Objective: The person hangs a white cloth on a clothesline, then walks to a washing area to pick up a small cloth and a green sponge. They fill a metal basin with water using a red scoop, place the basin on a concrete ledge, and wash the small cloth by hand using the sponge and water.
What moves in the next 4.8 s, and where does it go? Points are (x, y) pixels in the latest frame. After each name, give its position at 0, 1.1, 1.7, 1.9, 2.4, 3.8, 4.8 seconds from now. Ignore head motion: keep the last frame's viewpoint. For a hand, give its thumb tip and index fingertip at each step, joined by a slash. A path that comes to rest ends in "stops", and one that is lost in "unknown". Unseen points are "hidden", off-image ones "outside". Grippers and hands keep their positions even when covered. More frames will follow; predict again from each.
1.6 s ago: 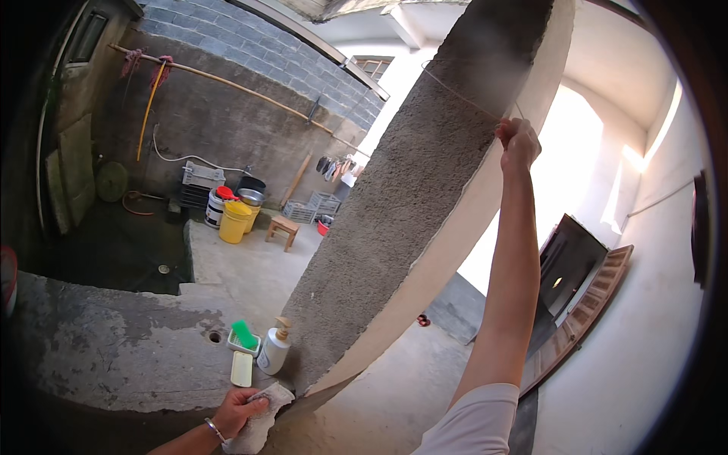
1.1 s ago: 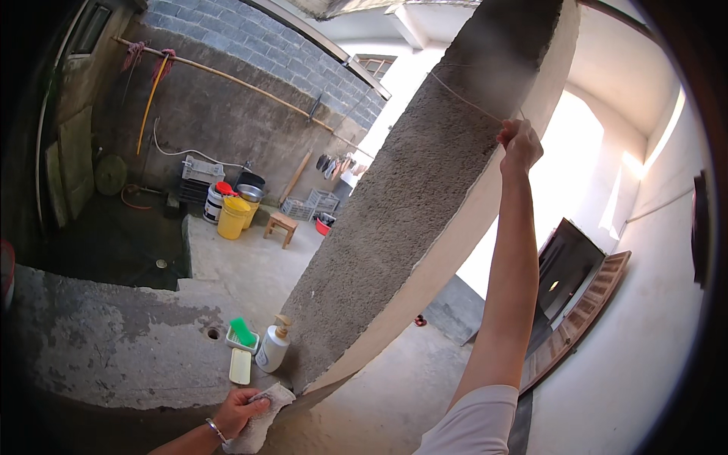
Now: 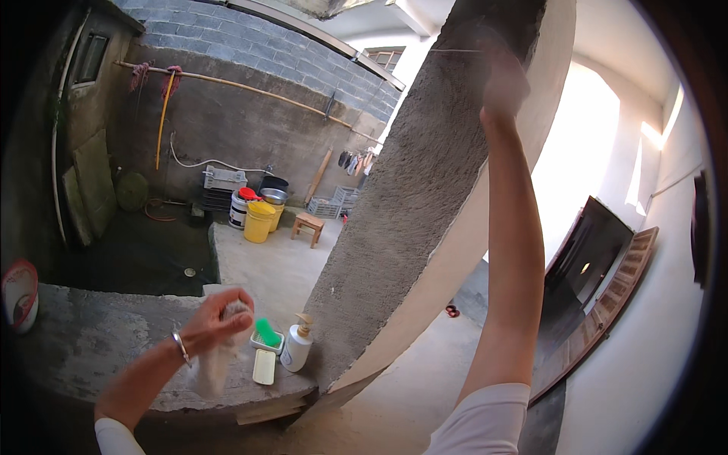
white cloth: (216, 355) (256, 18) outside outside hidden outside outside
thin clothesline wire: (464, 50) outside outside outside outside outside outside
left hand: (251, 318)/(249, 316) outside outside outside unknown
right hand: (498, 49)/(487, 45) outside outside outside outside outside (483, 59)/(478, 20)

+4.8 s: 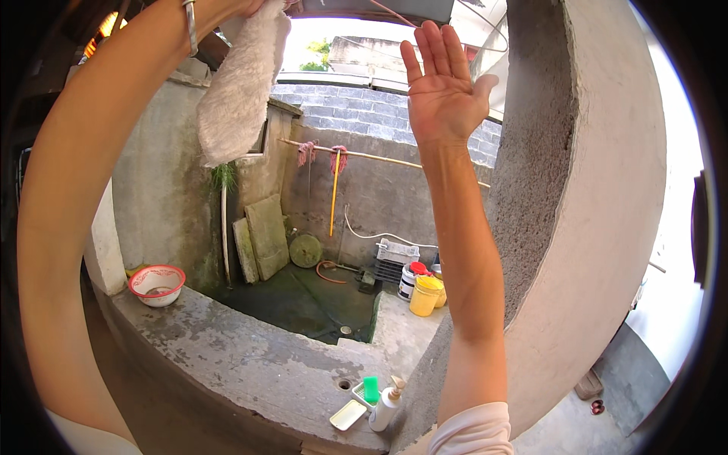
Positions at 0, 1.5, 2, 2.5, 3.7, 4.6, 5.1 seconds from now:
white cloth: (242, 86) (230, 84) (248, 84) (215, 69) (330, 88) (369, 82) (389, 38)
thin clothesline wire: (404, 19) outside outside (417, 13) (418, 4) outside (458, 17)
left hand: outside outside outside outside (369, 16)/(370, 40) (386, 87)/(380, 59) outside/(386, 9)
right hand: (486, 67)/(447, 29) outside outside (465, 37)/(461, 29) (388, 30)/(395, 34) (389, 11)/(392, 22) (450, 23)/(448, 26)

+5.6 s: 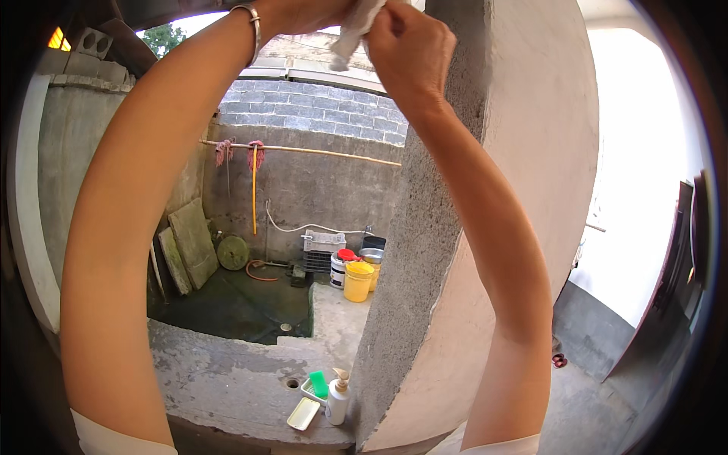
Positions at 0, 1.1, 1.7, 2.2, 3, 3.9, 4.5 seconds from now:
white cloth: (357, 25) (349, 23) (335, 27) (334, 33) (319, 33) (337, 34) (395, 47)
thin clothesline wire: hidden hidden hidden hidden (409, 12) (415, 20) (445, 21)
left hand: outside/(396, 7) outside/(398, 2) outside outside outside outside outside
right hand: (390, 11)/(386, 10) outside/(402, 0) (363, 33)/(362, 30) (378, 27)/(376, 30) (370, 33)/(360, 29) (413, 43)/(415, 51) (409, 85)/(443, 76)

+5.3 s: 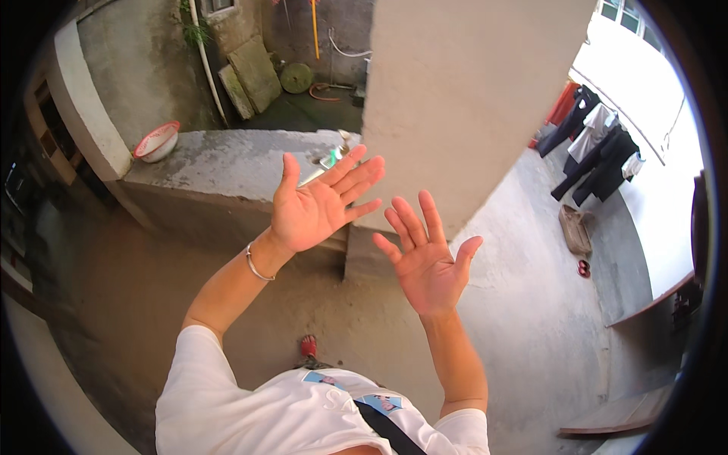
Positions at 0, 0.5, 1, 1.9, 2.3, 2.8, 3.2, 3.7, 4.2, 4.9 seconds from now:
left hand: (288, 150)/(364, 147) (404, 332)/(402, 337) (438, 311)/(431, 314) (445, 282)/(437, 286) (453, 286)/(443, 283) (458, 175)/(453, 177) (453, 167)/(450, 168) (456, 150)/(455, 152) (445, 116)/(445, 117) (474, 115)/(473, 117)
right hand: (487, 236)/(423, 193) (504, 337)/(502, 339) (530, 332)/(529, 333) (527, 323)/(526, 326) (531, 244)/(530, 247) (520, 222)/(519, 224) (516, 196)/(516, 199) (499, 160)/(498, 161) (507, 162)/(506, 164) (513, 121)/(512, 122)

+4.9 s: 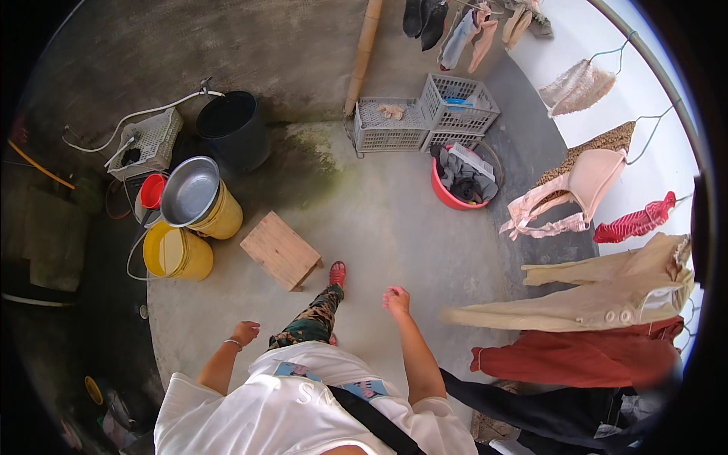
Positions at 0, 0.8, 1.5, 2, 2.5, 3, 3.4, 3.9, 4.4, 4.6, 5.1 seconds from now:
small beige cloth: (391, 111) (391, 111) (391, 111) (387, 112) (325, 144) (299, 177) (264, 194) (212, 185) (185, 184) (173, 188) (141, 252)
left hand: (257, 330)/(260, 327) (309, 179)/(310, 176) (345, 183)/(344, 184) (341, 176)/(340, 177) (326, 144)/(306, 151) (293, 173)/(295, 173) (254, 196)/(256, 195) (207, 192)/(204, 193) (177, 194)/(181, 195) (167, 190)/(167, 197) (140, 265)/(143, 265)
right hand: (388, 290)/(387, 288) (412, 208)/(411, 210) (387, 122)/(386, 120) (385, 122)/(387, 115) (335, 141)/(335, 142) (291, 167)/(288, 169) (251, 188)/(255, 191) (209, 179)/(209, 188) (176, 180)/(179, 186) (163, 179)/(167, 186) (131, 235)/(135, 240)

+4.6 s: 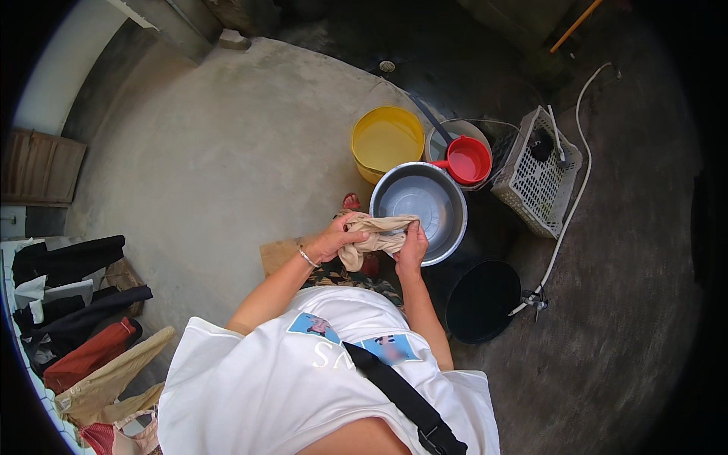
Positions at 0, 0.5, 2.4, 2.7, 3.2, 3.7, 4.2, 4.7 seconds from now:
small beige cloth: (375, 237) (334, 137) (191, 16) (189, 28) (197, 20) (199, 18) (196, 18) (218, 32)
green sponge: hidden hidden outside outside outside outside outside (192, 36)
left hand: (369, 231)/(371, 221) (316, 134)/(317, 137) (184, 26)/(188, 23) (186, 35)/(189, 32) (194, 26)/(197, 23) (196, 24)/(199, 22) (197, 23)/(200, 22) (224, 38)/(222, 40)
right hand: (414, 221)/(403, 220) (380, 127)/(371, 131) outside outside outside outside outside (181, 41)/(187, 45)

